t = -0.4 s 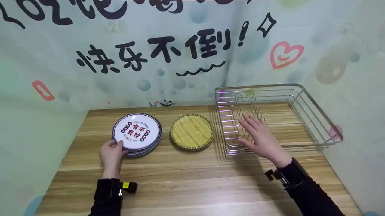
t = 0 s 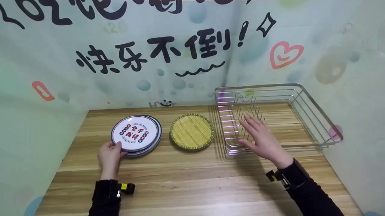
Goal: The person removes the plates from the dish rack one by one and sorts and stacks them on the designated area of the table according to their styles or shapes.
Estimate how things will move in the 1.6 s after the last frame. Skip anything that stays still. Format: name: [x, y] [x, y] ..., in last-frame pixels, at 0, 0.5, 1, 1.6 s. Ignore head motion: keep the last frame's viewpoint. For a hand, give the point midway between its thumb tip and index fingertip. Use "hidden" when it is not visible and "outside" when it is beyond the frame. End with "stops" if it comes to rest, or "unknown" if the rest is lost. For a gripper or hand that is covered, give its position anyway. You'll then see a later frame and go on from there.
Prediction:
left hand: [117, 138] [116, 140] [122, 134] [139, 129]

